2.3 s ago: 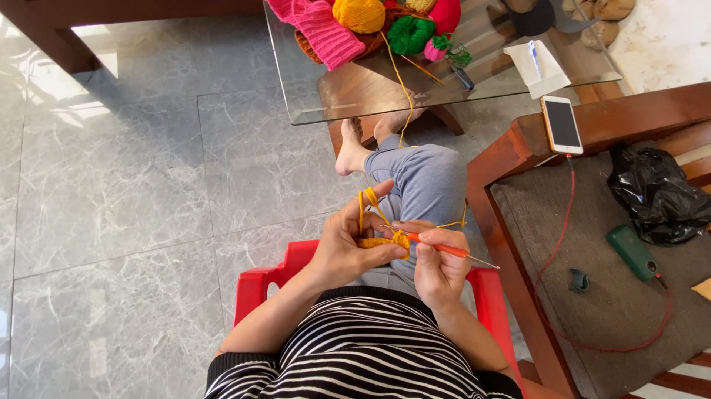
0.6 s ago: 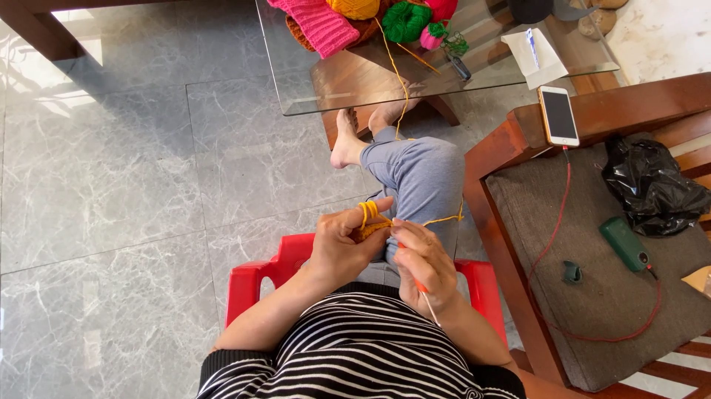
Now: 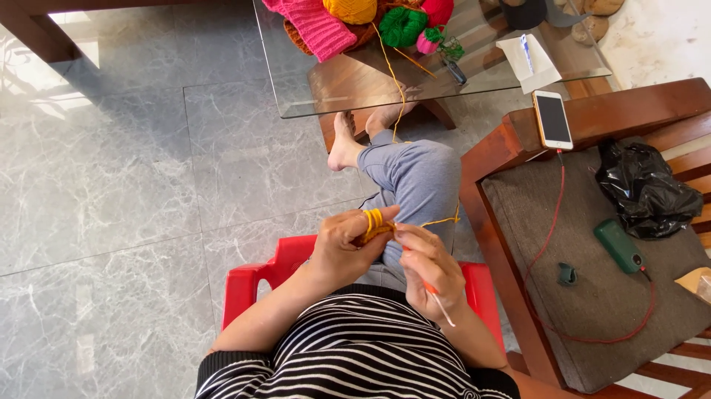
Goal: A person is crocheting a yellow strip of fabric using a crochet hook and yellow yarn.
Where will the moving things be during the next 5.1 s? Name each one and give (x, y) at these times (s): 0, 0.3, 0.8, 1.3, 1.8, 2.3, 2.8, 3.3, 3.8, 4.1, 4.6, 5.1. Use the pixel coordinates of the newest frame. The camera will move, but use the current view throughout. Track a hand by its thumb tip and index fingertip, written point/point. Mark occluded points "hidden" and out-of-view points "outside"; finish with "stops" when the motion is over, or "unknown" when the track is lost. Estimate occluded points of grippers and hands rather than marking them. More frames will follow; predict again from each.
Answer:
orange crochet hook: (423, 278) (442, 261) (414, 274) (444, 280) (452, 244) (445, 241) (453, 241) (443, 237) (434, 264) (409, 265) (447, 278) (458, 271)
yellow crocheted strip: (375, 232) (382, 236) (378, 233) (375, 239) (381, 246) (393, 264) (389, 266) (383, 258) (376, 246) (374, 243) (385, 257) (378, 259)
left hand: (389, 231)/(386, 228) (387, 236)/(377, 238) (401, 237)/(396, 198) (386, 247)/(388, 217) (391, 252)/(395, 227) (392, 261)/(394, 247) (338, 206)/(355, 203) (401, 266)/(357, 161) (406, 249)/(359, 174) (402, 247)/(359, 172) (396, 261)/(370, 171) (392, 260)/(387, 180)
right hand: (403, 260)/(401, 255) (413, 253)/(411, 250) (395, 248)/(394, 246) (420, 268)/(423, 262) (437, 248)/(439, 243) (436, 249)/(436, 244) (445, 254)/(444, 248) (429, 245)/(430, 241) (414, 259)/(415, 259) (398, 259)/(390, 260) (428, 278)/(425, 266) (438, 271)/(436, 264)

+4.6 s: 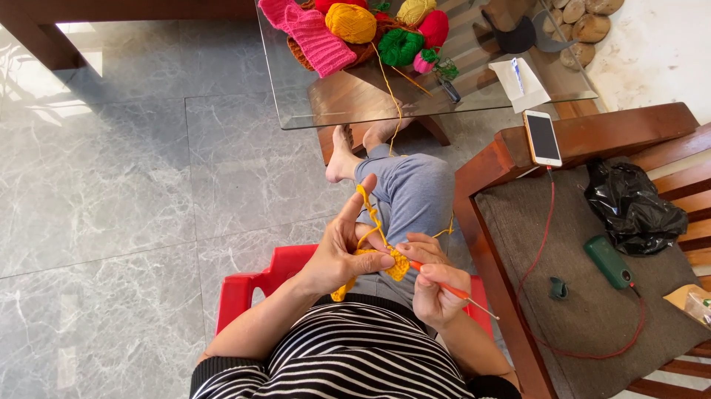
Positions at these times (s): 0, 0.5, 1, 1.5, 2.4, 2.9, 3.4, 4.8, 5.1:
orange crochet hook: (443, 285) (453, 279) (460, 270) (441, 259) (616, 291) (613, 281) outside (397, 97) (366, 98)
yellow crocheted strip: (383, 264) (376, 266) (381, 264) (388, 258) (541, 312) (505, 303) (625, 325) (375, 138) (318, 129)
red plastic chair: (251, 284) (251, 284) (251, 284) (251, 284) (251, 284) (251, 284) (251, 284) (266, 277) (244, 265)
left hand: (393, 268)/(370, 180) (389, 267)/(386, 190) (388, 265)/(390, 205) (400, 258)/(379, 183) (292, 184)/(301, 168) (305, 171)/(313, 171) (403, 47)/(393, 44) (294, 320)/(250, 281) (260, 305)/(226, 283)
right hand: (425, 284)/(422, 273) (434, 278)/(433, 271) (446, 272)/(443, 265) (422, 259)/(423, 255) (633, 294)/(628, 290) (605, 289)/(609, 279) outside (398, 101)/(390, 100) (366, 101)/(360, 100)

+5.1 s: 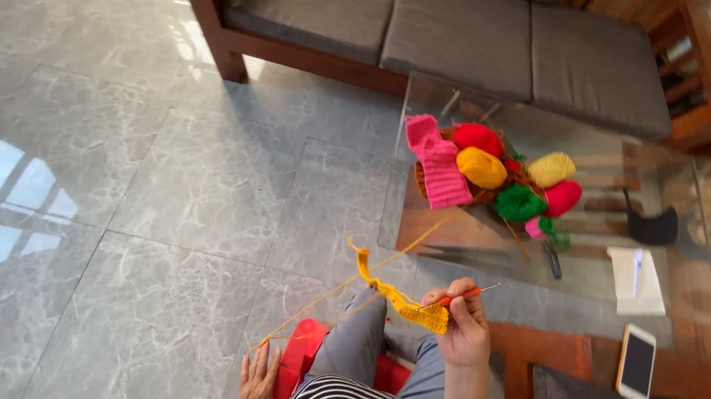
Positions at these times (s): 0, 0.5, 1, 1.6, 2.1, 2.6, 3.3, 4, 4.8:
orange crochet hook: (459, 296) (490, 338) (521, 366) (492, 374) (489, 382) (498, 380) outside outside outside
yellow crocheted strip: (404, 304) (448, 360) (449, 376) (460, 398) outside (453, 391) (438, 377) (444, 392) outside
left hand: (297, 380)/(277, 349) (278, 294)/(276, 279) (422, 387)/(412, 375) (397, 342)/(420, 304) (438, 368)/(449, 329) outside/(449, 323) (457, 381)/(438, 311) outside/(456, 325) outside/(466, 373)
right hand: (458, 300)/(452, 295) (484, 340)/(480, 333) (515, 372)/(510, 364) (483, 384)/(479, 378) (483, 393)/(478, 384) (490, 384)/(489, 378) (452, 390)/(452, 396) outside outside

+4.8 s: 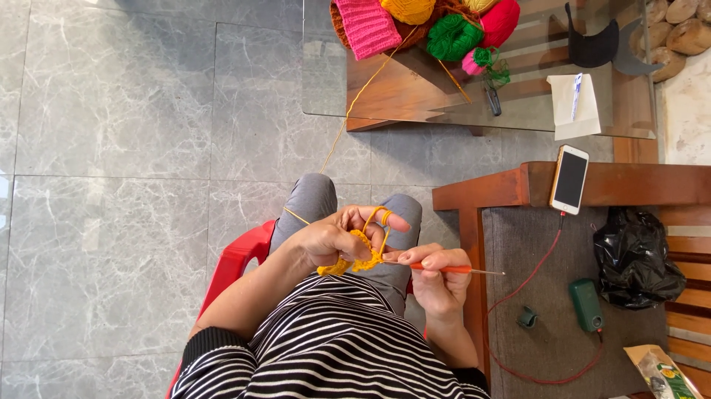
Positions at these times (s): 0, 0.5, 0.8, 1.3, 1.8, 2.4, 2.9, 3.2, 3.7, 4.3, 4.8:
orange crochet hook: (444, 268) (443, 249) (418, 263) (447, 235) (449, 248) (421, 279) (449, 278) (459, 255) (445, 241) (445, 242) (445, 250)
yellow crocheted strip: (358, 257) (394, 239) (392, 238) (391, 245) (385, 244) (388, 229) (393, 236) (390, 247) (401, 235) (401, 240) (403, 242)
left hand: (367, 259)/(400, 223) (413, 248)/(408, 193) (408, 249)/(410, 198) (395, 251)/(406, 214) (388, 246)/(400, 227) (398, 228)/(401, 206) (402, 245)/(408, 209) (394, 249)/(399, 229) (408, 241)/(404, 214) (410, 250)/(387, 156) (412, 247)/(391, 163)
right hand: (430, 274)/(428, 269) (430, 244)/(430, 242) (404, 251)/(406, 255) (445, 239)/(440, 235) (434, 250)/(432, 245) (406, 262)/(407, 255) (426, 265)/(429, 260) (448, 257)/(448, 252) (435, 239)/(435, 237) (436, 241)/(435, 239) (434, 248)/(431, 243)

